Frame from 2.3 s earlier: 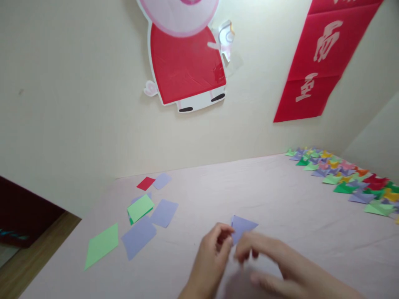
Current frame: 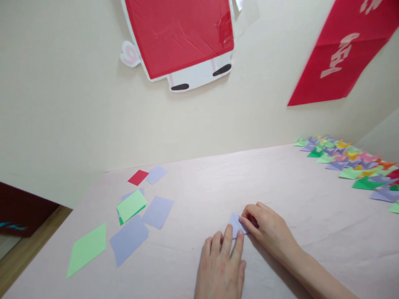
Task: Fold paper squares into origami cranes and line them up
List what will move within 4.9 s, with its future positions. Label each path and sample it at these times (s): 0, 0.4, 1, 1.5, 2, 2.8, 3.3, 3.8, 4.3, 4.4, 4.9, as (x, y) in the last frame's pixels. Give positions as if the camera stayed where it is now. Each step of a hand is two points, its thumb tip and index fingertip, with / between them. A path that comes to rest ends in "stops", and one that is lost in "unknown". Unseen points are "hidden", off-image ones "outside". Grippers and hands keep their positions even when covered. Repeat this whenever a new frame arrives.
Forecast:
purple paper square: (236, 226) (236, 225) (238, 227) (236, 227) (239, 236) (234, 230) (235, 228) (233, 230) (234, 230) (234, 229) (237, 227)
left hand: (242, 259)/(242, 232) (241, 259)/(240, 235) (238, 259)/(232, 239) (222, 258)/(219, 236) (237, 265)/(231, 225) (243, 272)/(236, 236) (251, 277)/(237, 238) (247, 277)/(237, 237) (246, 277)/(236, 239) (246, 278)/(234, 240) (235, 268)/(225, 243)
right hand: (243, 216)/(246, 223) (243, 218)/(245, 221) (250, 224)/(247, 209) (258, 220)/(249, 211) (255, 234)/(246, 241) (238, 219)/(238, 222) (237, 218)/(238, 221) (237, 217)/(237, 220) (236, 232)/(236, 227) (237, 232)/(236, 226) (257, 222)/(245, 208)

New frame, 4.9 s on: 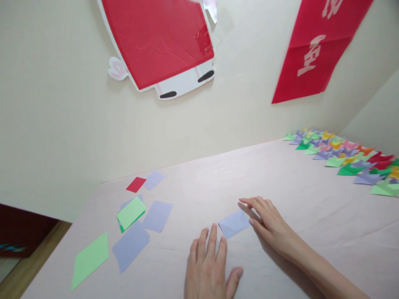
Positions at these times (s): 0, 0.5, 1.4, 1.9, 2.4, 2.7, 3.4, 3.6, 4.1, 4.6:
purple paper square: (234, 223) (237, 223) (231, 230) (223, 221) (223, 222) (222, 222) (222, 221) (221, 222) (224, 219) (225, 221)
left hand: (234, 263)/(224, 239) (225, 227)/(232, 219) (232, 255)/(230, 232) (225, 249)/(225, 222) (236, 253)/(228, 227) (236, 252)/(229, 228) (234, 252)/(228, 227) (234, 253)/(226, 231) (228, 252)/(223, 233) (214, 247)/(208, 228)
right hand: (252, 217)/(240, 204) (245, 231)/(243, 225) (250, 229)/(232, 228) (225, 215)/(228, 217) (226, 212)/(225, 215) (225, 211)/(226, 216) (225, 211)/(226, 215) (225, 211)/(225, 215) (232, 219)/(225, 206) (241, 212)/(231, 201)

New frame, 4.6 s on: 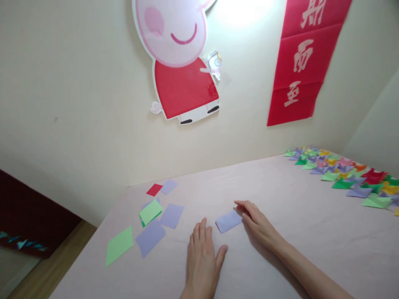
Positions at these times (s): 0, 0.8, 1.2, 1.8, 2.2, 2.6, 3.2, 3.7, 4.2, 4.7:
purple paper square: (229, 221) (228, 217) (221, 209) (220, 209) (223, 210) (222, 211) (223, 207) (223, 208) (225, 205) (224, 211)
left hand: (219, 242)/(214, 226) (227, 224)/(228, 224) (215, 205)/(214, 210) (220, 210)/(212, 198) (220, 211)/(220, 210) (218, 209)/(217, 206) (222, 213)/(212, 198) (222, 212)/(221, 210) (223, 213)/(223, 212) (220, 210)/(215, 203)
right hand: (242, 213)/(234, 204) (233, 217)/(233, 220) (230, 204)/(229, 201) (230, 210)/(227, 210) (229, 209)/(228, 211) (229, 208)/(225, 209) (230, 208)/(228, 204) (229, 208)/(228, 212) stops

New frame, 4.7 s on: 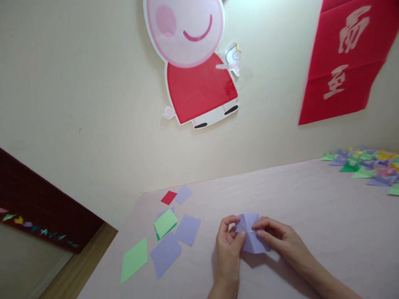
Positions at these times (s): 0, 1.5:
purple paper square: (251, 233) (246, 226)

